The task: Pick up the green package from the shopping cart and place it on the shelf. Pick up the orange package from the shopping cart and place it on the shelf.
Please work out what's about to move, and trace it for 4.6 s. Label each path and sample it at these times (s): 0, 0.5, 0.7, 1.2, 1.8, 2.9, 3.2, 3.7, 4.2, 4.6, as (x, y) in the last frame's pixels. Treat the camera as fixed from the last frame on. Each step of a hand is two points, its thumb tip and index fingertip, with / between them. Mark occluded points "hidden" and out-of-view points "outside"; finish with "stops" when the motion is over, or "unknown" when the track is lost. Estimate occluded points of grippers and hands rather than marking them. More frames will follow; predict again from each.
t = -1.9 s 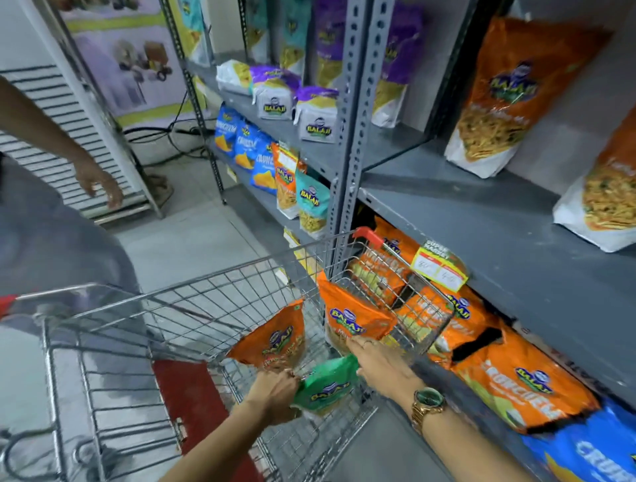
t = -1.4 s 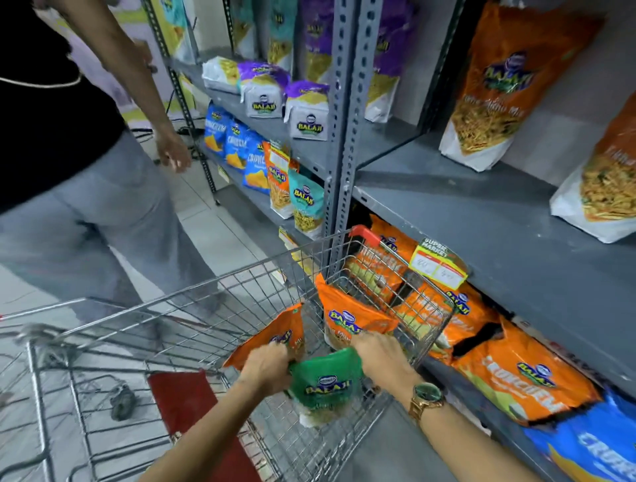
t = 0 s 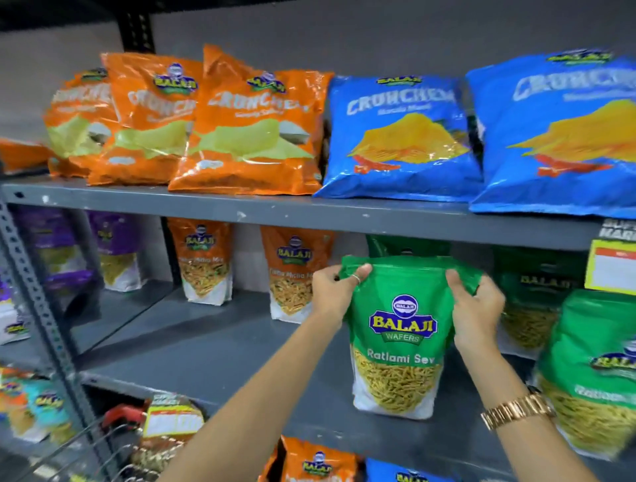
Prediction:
green Balaji Ratlami Sev package: (400, 336) (434, 336) (433, 336) (439, 336) (439, 336) (439, 336) (439, 336) (439, 336) (439, 336) hidden
orange Balaji Tikha Mitha Mix package: outside outside outside outside outside (207, 351) (283, 327) (314, 318) (325, 318) (325, 318)
left hand: (370, 269)/(366, 271) (410, 272)/(401, 269) (371, 282)/(368, 273) (161, 399)/(157, 390) outside (138, 280)/(117, 258) (230, 260)/(213, 246) (270, 250)/(255, 242) (188, 306)/(182, 299) (26, 476)/(12, 469)
right hand: (448, 269)/(456, 278) (480, 278)/(503, 267) (433, 291)/(437, 275) (231, 387)/(226, 382) outside (240, 275)/(237, 285) (314, 261)/(310, 270) (344, 262)/(356, 256) (245, 325)/(252, 307) (103, 448)/(99, 436)

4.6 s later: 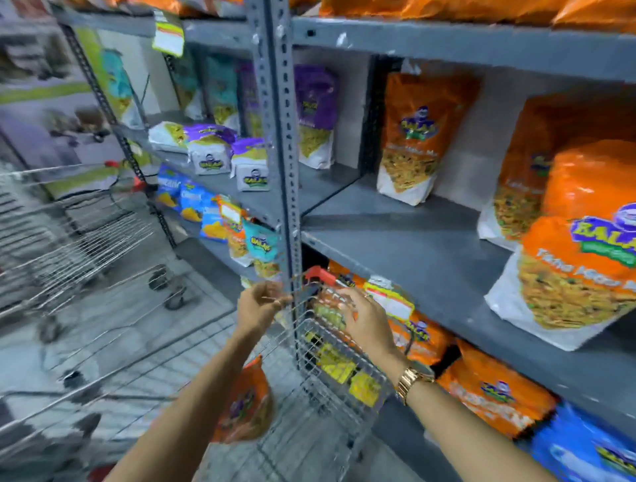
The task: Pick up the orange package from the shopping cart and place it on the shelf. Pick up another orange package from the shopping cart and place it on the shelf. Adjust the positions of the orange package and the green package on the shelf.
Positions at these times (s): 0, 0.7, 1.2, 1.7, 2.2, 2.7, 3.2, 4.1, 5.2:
orange Balaji Tikha Mitha Mix package: (583, 253) (583, 253) (583, 253) (583, 253) (583, 253) (583, 253) (583, 253) (583, 253) (563, 248)
orange Balaji Tikha Mitha Mix package: (244, 405) (231, 408) (254, 357) (353, 222) (423, 190) (417, 192) (385, 174) (376, 173) (376, 173)
left hand: (290, 302)/(284, 294) (196, 415)/(200, 414) (228, 322)/(220, 315) (330, 153)/(321, 147) (403, 124)/(395, 122) (403, 216)/(389, 208) (373, 198)/(365, 191) (367, 223)/(363, 220) (564, 286)/(522, 262)
right hand: (343, 306)/(337, 294) (258, 366)/(256, 365) (297, 309)/(295, 308) (416, 157)/(415, 156) (483, 137)/(481, 138) (413, 233)/(433, 220) (380, 213)/(403, 201) (451, 247)/(461, 232) (558, 305)/(573, 305)

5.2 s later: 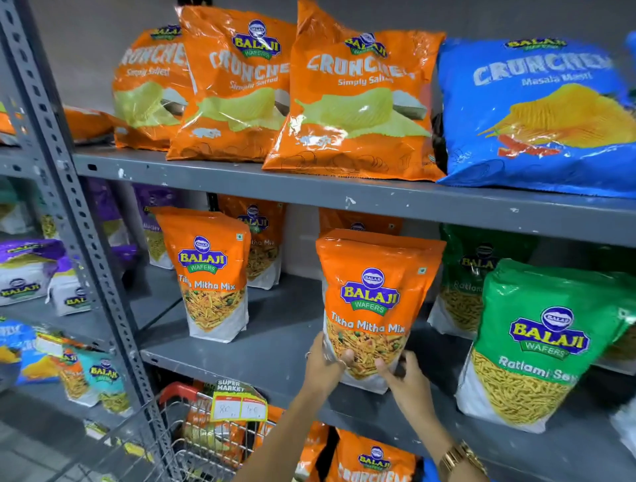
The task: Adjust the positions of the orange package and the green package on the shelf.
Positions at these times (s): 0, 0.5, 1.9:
green Balaji Ratlami Sev package: (542, 346) (542, 346) (504, 338)
orange Balaji Tikha Mitha Mix package: (370, 308) (346, 297) (337, 299)
left hand: (360, 349)/(341, 330) (329, 342)/(312, 328) (473, 393)/(452, 370)
right hand: (374, 361)/(387, 356) (351, 352)/(366, 343) (529, 389)/(524, 384)

